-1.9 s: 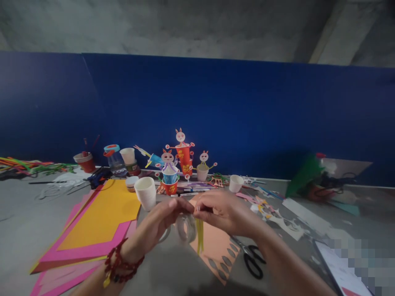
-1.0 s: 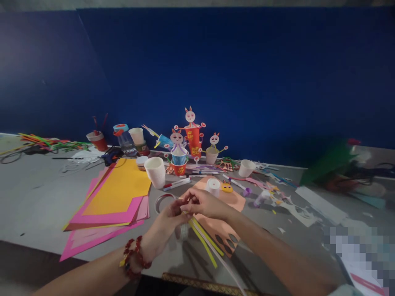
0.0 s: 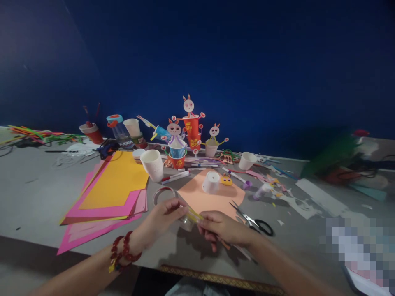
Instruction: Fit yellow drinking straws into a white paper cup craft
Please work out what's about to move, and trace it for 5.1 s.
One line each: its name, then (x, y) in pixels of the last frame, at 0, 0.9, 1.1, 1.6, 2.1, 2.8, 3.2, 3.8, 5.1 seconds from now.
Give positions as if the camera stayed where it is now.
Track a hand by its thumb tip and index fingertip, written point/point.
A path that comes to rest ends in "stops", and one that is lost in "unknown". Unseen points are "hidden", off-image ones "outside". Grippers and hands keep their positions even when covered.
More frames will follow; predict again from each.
bunch of yellow and pale pink straws: (196, 216) (198, 220) (198, 221) (200, 223) (193, 220) (208, 234) (192, 220) (197, 219) hidden
small clear tape roll: (186, 224) (188, 236) (189, 237) (188, 237) (187, 236) (186, 238) (186, 238) (186, 238) (190, 217)
left hand: (190, 208)/(187, 214) (193, 213)/(191, 222) (194, 215)/(191, 223) (193, 213)/(190, 220) (193, 214)/(189, 221) (188, 218)/(186, 225) (182, 215)/(188, 214) (181, 228)/(194, 224) (178, 228)/(192, 229)
right hand: (195, 222)/(201, 232) (197, 227)/(206, 235) (198, 227)/(205, 235) (201, 234)/(196, 219) (201, 242)/(195, 231) (191, 226)/(199, 227) (196, 222)/(199, 222) (197, 222)/(198, 218) (198, 223)/(195, 219)

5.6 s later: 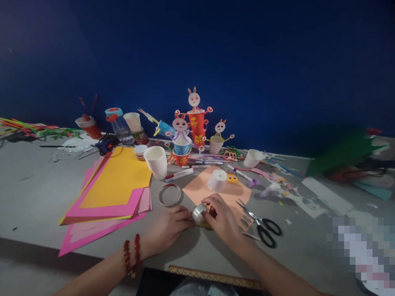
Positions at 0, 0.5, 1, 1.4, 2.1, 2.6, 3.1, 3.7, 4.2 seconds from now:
right hand: (206, 213)/(201, 207) (206, 217)/(200, 209) (206, 217)/(202, 209) (208, 214)/(201, 207) (205, 222)/(198, 204) (206, 225)/(196, 202) (205, 225)/(196, 201) (204, 232)/(204, 230) (202, 231)/(200, 229)

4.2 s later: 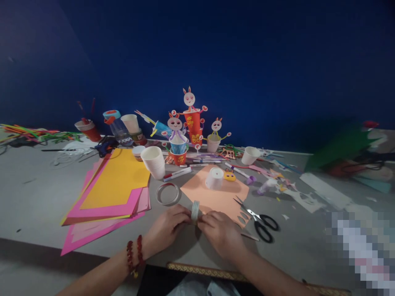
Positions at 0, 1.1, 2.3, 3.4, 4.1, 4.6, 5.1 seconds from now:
bunch of yellow and pale pink straws: (201, 223) (197, 221) (193, 220) (195, 219) (195, 215) (212, 219) (212, 212)
small clear tape roll: (195, 210) (196, 208) (196, 206) (196, 208) (194, 206) (195, 225) (199, 227)
left hand: (188, 222)/(192, 227) (196, 212)/(195, 199) (194, 212)/(197, 203) (192, 213)/(196, 205) (192, 209)/(194, 200) (187, 201)/(201, 206) (207, 211)/(205, 211)
right hand: (200, 228)/(198, 227) (201, 226)/(201, 229) (201, 227)/(199, 229) (200, 228)/(196, 226) (200, 224)/(196, 222) (205, 214)/(202, 213) (209, 221)/(206, 214)

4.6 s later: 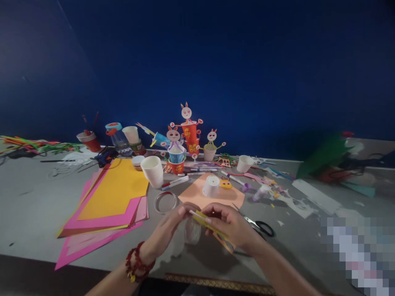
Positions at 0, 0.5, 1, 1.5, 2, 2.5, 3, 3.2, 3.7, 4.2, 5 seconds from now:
bunch of yellow and pale pink straws: (209, 225) (209, 218) (209, 216) (211, 214) (209, 213) (205, 211) (205, 212) (203, 212) (195, 210) (223, 247) (225, 249)
small clear tape roll: (193, 231) (196, 233) (202, 230) (200, 226) (199, 226) (197, 229) (198, 227) (199, 225) (198, 226) (198, 228) (197, 231)
left hand: (185, 207)/(198, 213) (204, 217)/(203, 218) (206, 219)/(206, 219) (208, 222)/(207, 217) (198, 228)/(200, 203) (198, 225)/(206, 220) (201, 226)/(208, 218) (200, 224)/(208, 217) (199, 216)/(199, 211) (200, 222)/(202, 222) (204, 229)/(204, 217)
right hand: (202, 219)/(199, 219) (207, 227)/(203, 221) (204, 220)/(208, 220) (208, 216)/(210, 219) (211, 214)/(209, 215) (212, 215)/(207, 216) (214, 217)/(208, 219) (215, 220)/(205, 218) (213, 229)/(198, 216) (202, 230)/(208, 234) (205, 225)/(210, 226)

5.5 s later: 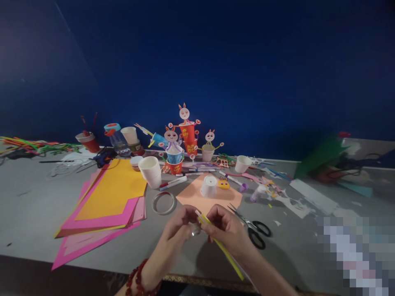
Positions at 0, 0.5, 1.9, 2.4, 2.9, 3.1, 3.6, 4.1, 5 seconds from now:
bunch of yellow and pale pink straws: (221, 247) (212, 229) (206, 217) (196, 215) (203, 218) (207, 219) (201, 218) (206, 215) (191, 211)
small clear tape roll: (194, 229) hidden (193, 227) (194, 228) (195, 228) (194, 224) (194, 228) (193, 231) (200, 205)
left hand: (198, 224)/(200, 219) (201, 214)/(198, 223) (198, 229)/(204, 225) (198, 222)/(200, 215) (195, 215)/(198, 211) (200, 221)/(201, 210) (202, 230)/(199, 214) (201, 233)/(195, 202) (196, 213)/(193, 213)
right hand: (203, 225)/(209, 226) (202, 229)/(202, 222) (205, 221)/(205, 225) (211, 224)/(198, 211) (205, 225)/(198, 210) (204, 219)/(201, 217) (200, 219)/(205, 224) (204, 213)/(207, 221) (203, 227)/(193, 218)

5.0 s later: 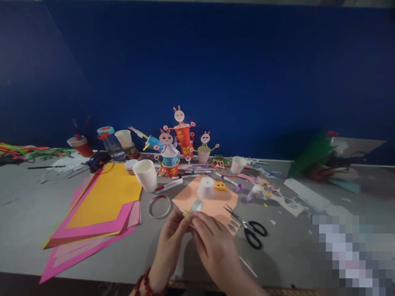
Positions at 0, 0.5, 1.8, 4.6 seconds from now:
bunch of yellow and pale pink straws: (187, 215) (200, 243) (200, 243) (206, 251)
black-handled scissors: (247, 226) (248, 226) (212, 247) (207, 236)
right hand: (200, 230)/(189, 221) (254, 230)/(254, 227) (209, 257)/(222, 265) (210, 240)/(205, 251)

